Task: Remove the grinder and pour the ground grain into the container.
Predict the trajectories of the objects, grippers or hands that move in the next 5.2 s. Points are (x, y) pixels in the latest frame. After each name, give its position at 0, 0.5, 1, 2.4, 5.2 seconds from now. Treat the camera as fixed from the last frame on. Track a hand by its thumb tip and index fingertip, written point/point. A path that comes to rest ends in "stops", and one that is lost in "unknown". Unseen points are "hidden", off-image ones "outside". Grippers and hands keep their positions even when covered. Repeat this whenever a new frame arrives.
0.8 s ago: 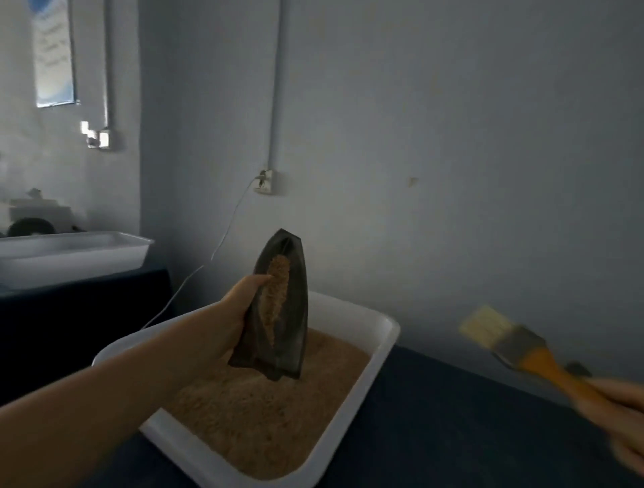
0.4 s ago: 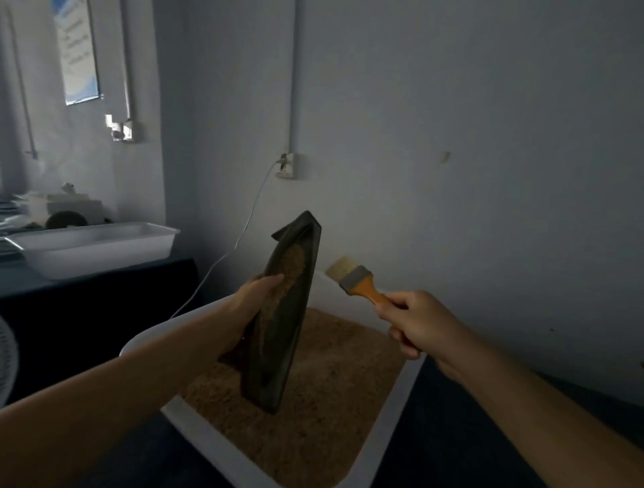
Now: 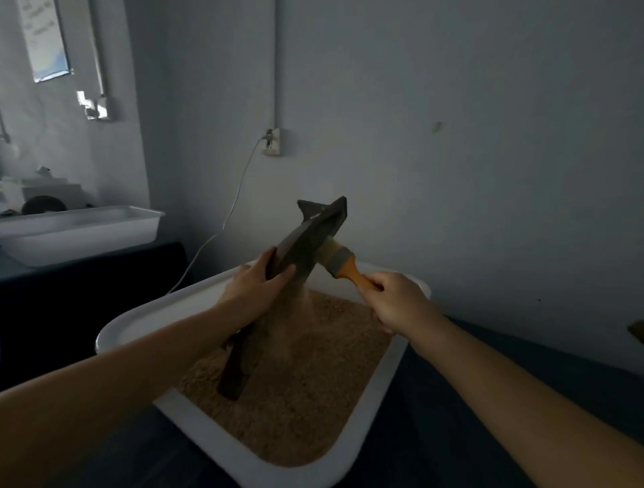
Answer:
dark boat-shaped metal grinder trough: (281, 292) (295, 276) (288, 269) (297, 275) outside
orange-handled brush: (347, 268) (329, 235) (329, 326) (347, 290) outside
left hand: (295, 262)/(279, 244) (304, 245)/(291, 225) (292, 250)/(277, 220) (301, 260)/(289, 222) (583, 448)/(562, 457)
right hand: (358, 281)/(355, 293) (330, 241)/(322, 244) (347, 316)/(331, 317) (369, 293)/(356, 282) outside

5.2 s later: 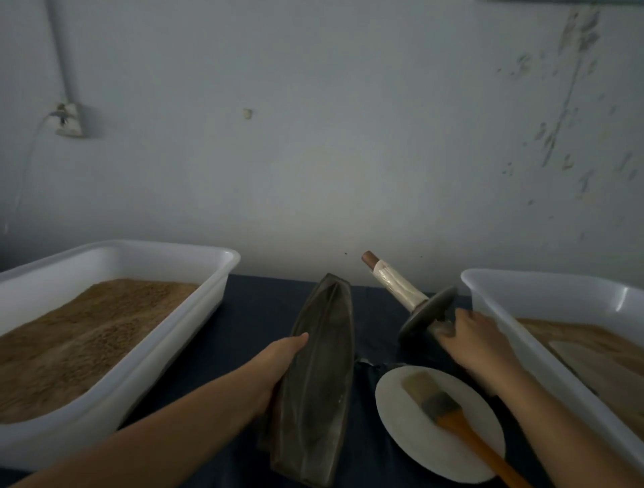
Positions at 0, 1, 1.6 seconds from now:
dark boat-shaped metal grinder trough: (315, 380) (298, 390) (298, 390)
grinding wheel with wooden axle handle: (428, 312) (351, 296) (317, 333)
left hand: (311, 336)/(310, 348) (232, 267)/(257, 267) (238, 309)/(242, 310)
right hand: (436, 321)/(446, 324) (356, 319)/(355, 300) (342, 357)/(336, 321)

